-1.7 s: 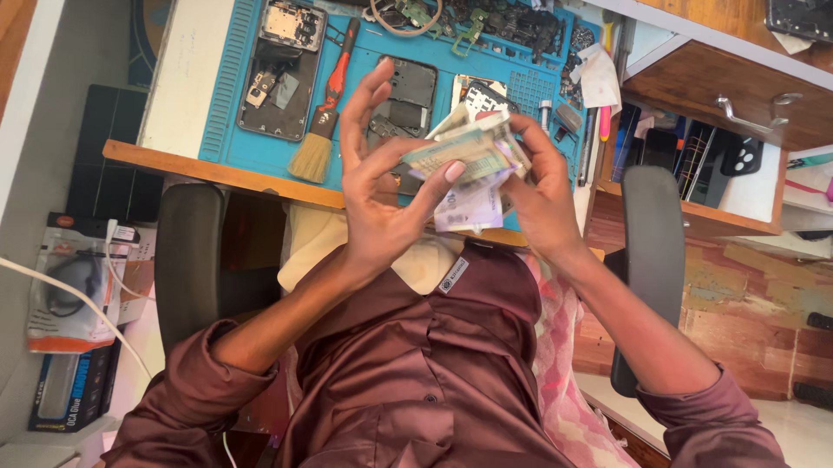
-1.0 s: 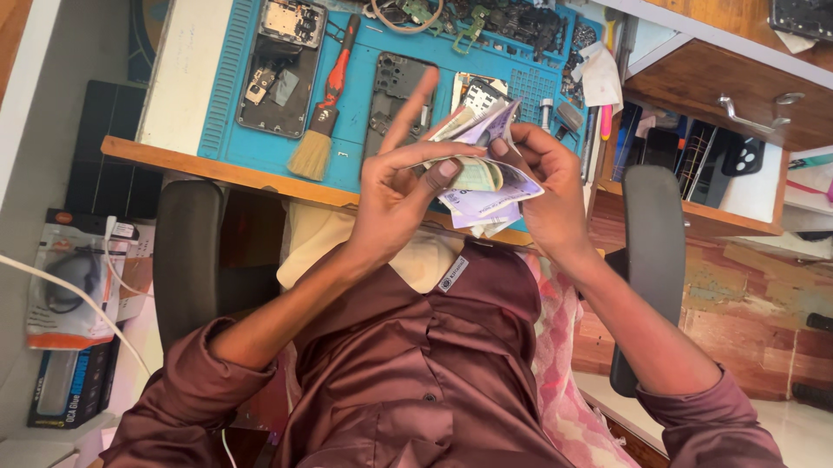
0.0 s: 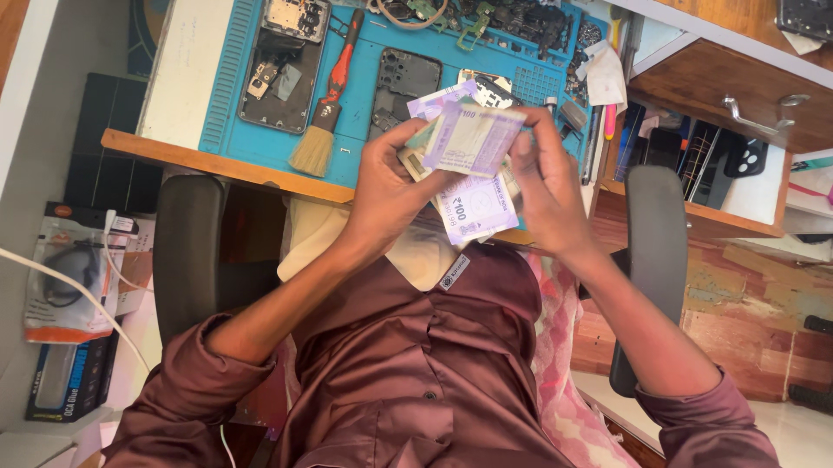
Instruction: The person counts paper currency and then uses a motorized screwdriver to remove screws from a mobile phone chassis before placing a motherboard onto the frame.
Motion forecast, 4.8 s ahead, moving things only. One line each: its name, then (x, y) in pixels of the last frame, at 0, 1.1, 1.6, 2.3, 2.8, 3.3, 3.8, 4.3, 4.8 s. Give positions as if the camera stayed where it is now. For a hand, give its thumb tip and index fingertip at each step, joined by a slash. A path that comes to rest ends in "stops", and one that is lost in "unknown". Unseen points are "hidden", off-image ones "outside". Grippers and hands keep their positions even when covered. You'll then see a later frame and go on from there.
bundle of banknotes: (466, 182) (471, 157) (475, 164) (477, 176) (467, 166) (460, 155) (478, 147) (483, 158) (500, 168)
folded purple banknote: (474, 139) (610, 73) (664, 139) (649, 154) stops
left hand: (461, 172)/(458, 135) (458, 153)/(462, 142) (464, 158)/(464, 141) (461, 172)/(466, 155) (444, 177)/(474, 105) (436, 169)/(455, 81) (477, 181)/(498, 97) (472, 188)/(469, 83) (482, 183)/(475, 117)
right hand: (516, 140)/(501, 122) (621, 84)/(650, 69) (689, 145)/(696, 140) (507, 167)/(515, 141) (494, 169)/(499, 117) (495, 162)/(498, 138) (478, 164)/(519, 105) (484, 173)/(498, 131) (514, 151)/(510, 128)

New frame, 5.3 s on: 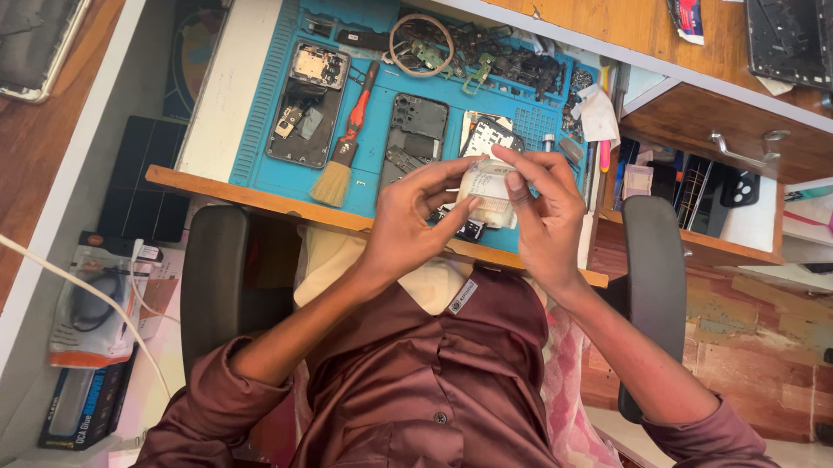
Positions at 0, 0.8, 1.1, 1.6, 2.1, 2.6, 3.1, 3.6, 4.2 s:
left hand: (478, 202)/(479, 155) (471, 195)/(460, 147) (462, 189)/(459, 176) (460, 189)/(456, 165) (457, 191)/(451, 165) (455, 193)/(451, 165) (463, 194)/(462, 173) (471, 203)/(486, 177) (451, 220)/(476, 169)
right hand: (507, 178)/(499, 151) (508, 177)/(501, 148) (497, 182)/(515, 151) (492, 191)/(503, 164) (484, 194)/(485, 176) (484, 204)/(488, 175) (500, 191)/(501, 178) (513, 186)/(513, 165) (504, 188)/(511, 155)

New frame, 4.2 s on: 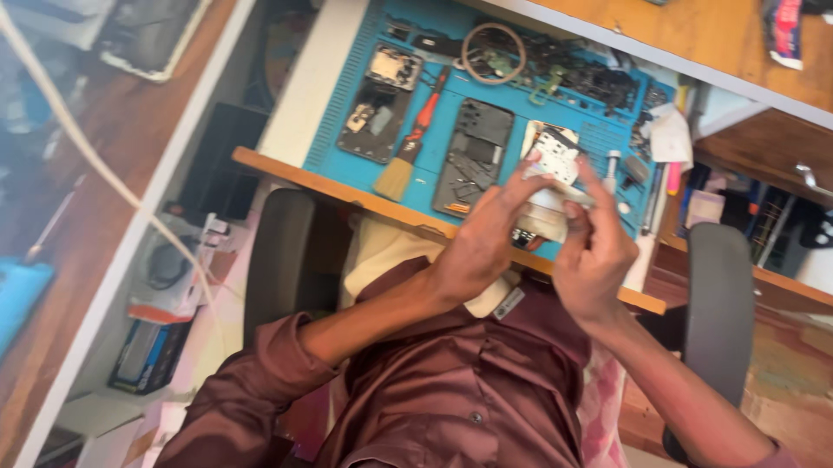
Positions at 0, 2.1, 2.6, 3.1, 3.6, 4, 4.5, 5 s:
lower wooden drawer: (758, 241) (758, 241) (758, 241) (766, 240) (753, 209) (734, 191) (743, 193) (743, 193)
left hand: (512, 223)/(546, 174) (526, 211)/(539, 200) (513, 181)/(519, 175) (517, 184)/(525, 179) (519, 188)/(526, 182) (519, 185)/(527, 181) (517, 180)/(525, 171) (526, 193)/(532, 176)
right hand: (571, 196)/(583, 164) (722, 30)/outside (763, 270)/(830, 163) (724, 267)/(787, 180) (720, 221)/(812, 182) (721, 184)/(827, 170) (709, 185)/(767, 152) (567, 189)/(616, 131)

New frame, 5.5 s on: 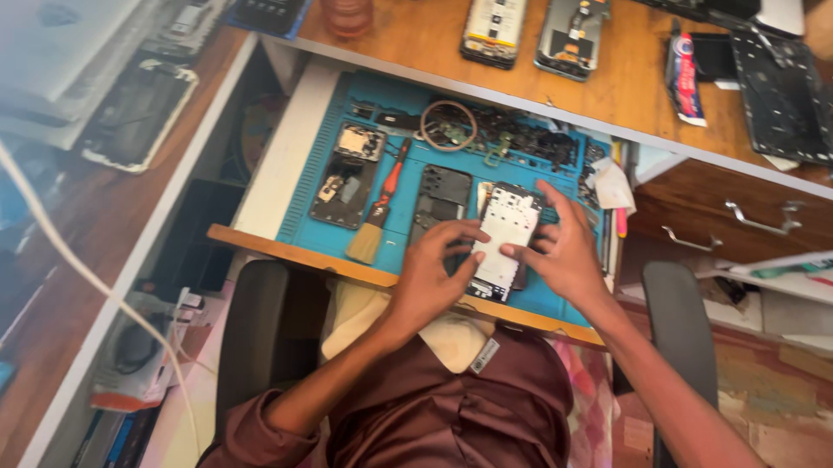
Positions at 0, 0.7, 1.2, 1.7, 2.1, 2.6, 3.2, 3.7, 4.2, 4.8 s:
black phone frame with silver plate: (502, 242) (434, 208) (418, 204) (429, 200) (433, 199) (415, 192) (425, 200) (434, 210) (438, 210) (449, 215)
phone display panel with orange flex cable: (517, 266) (517, 266) (520, 228) hidden hidden hidden hidden hidden hidden hidden
silver screwdriver: (560, 231) (560, 231) (560, 231) (560, 231) (560, 231) (560, 231) (560, 231) (575, 222) (605, 211) (619, 207)
left hand: (481, 255)/(485, 237) (431, 210)/(419, 181) (413, 210)/(401, 178) (430, 203)/(415, 180) (434, 204)/(421, 183) (420, 198)/(400, 173) (429, 210)/(408, 183) (445, 219)/(419, 184) (446, 224)/(417, 180) (458, 228)/(437, 193)
right hand: (507, 249)/(538, 184) (494, 241)/(527, 208) (555, 236)/(550, 203) (662, 75)/(672, 57) (682, 49)/(683, 36) (681, 34)/(672, 26) (552, 239)/(579, 211) (568, 229)/(579, 218) (601, 219)/(612, 212) (609, 216)/(620, 207)

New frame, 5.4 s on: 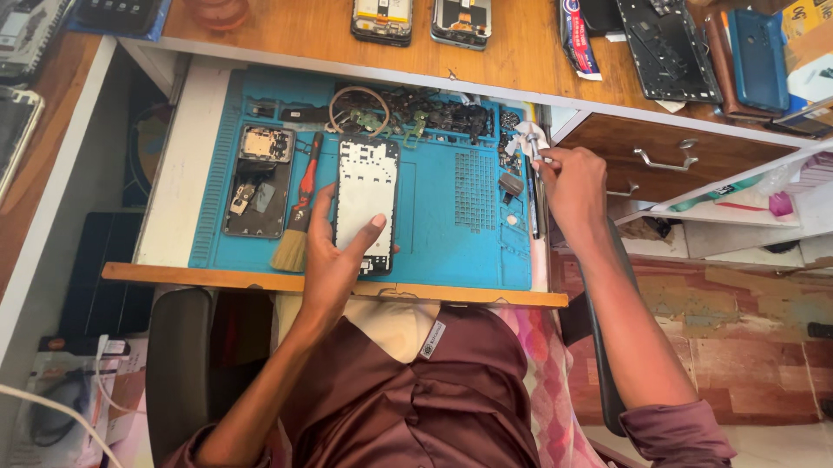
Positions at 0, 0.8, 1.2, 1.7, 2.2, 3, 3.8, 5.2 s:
black phone frame with silver plate: (366, 204) (403, 205) (407, 205) (408, 205) (414, 207) (414, 199) (405, 210) (404, 209)
left hand: (382, 216)/(355, 180) (374, 218)/(381, 186) (382, 221)/(381, 194) (361, 153)/(354, 145) (359, 156)/(360, 154) (351, 157)/(360, 151) (354, 169)/(346, 162) (361, 176)/(345, 165)
right hand: (537, 162)/(541, 150) (427, 221)/(430, 185) (434, 224)/(433, 188) (436, 227)/(434, 189) (438, 226)/(442, 188) (439, 218)/(439, 180) (427, 228)/(431, 188) (425, 224)/(431, 187)

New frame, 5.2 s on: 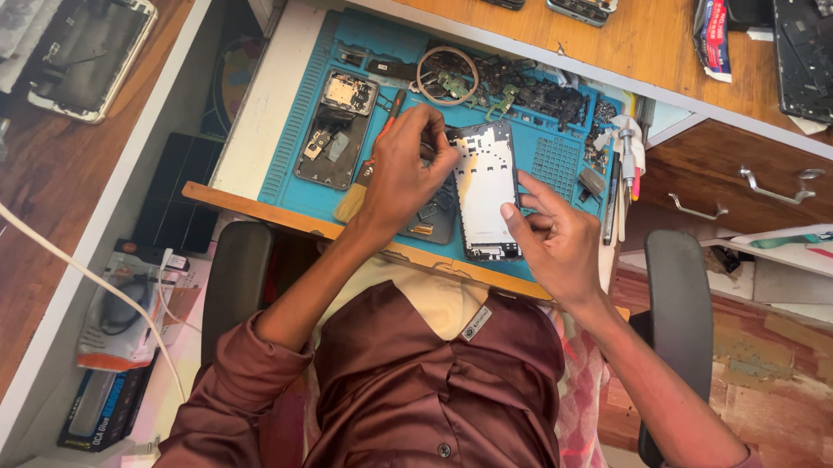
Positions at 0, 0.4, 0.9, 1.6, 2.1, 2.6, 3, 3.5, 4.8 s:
black phone frame with silver plate: (488, 190) (502, 183) (554, 148) (574, 147) (555, 156) (554, 156) (560, 153) (546, 157) (495, 178)
left hand: (453, 147)/(440, 132) (448, 141)/(441, 133) (477, 153)/(470, 154) (494, 205)/(505, 197) (490, 218)/(499, 207) (482, 205)/(504, 204) (541, 187)/(552, 172) (780, 190)/(791, 188) (459, 138)/(524, 143)
right hand: (506, 210)/(520, 173) (518, 201)/(535, 166) (562, 183)/(581, 146) (576, 179)/(597, 147) (558, 182)/(582, 154) (560, 177)/(576, 148) (567, 176)/(580, 150) (555, 189)/(572, 160) (525, 203)/(542, 162)

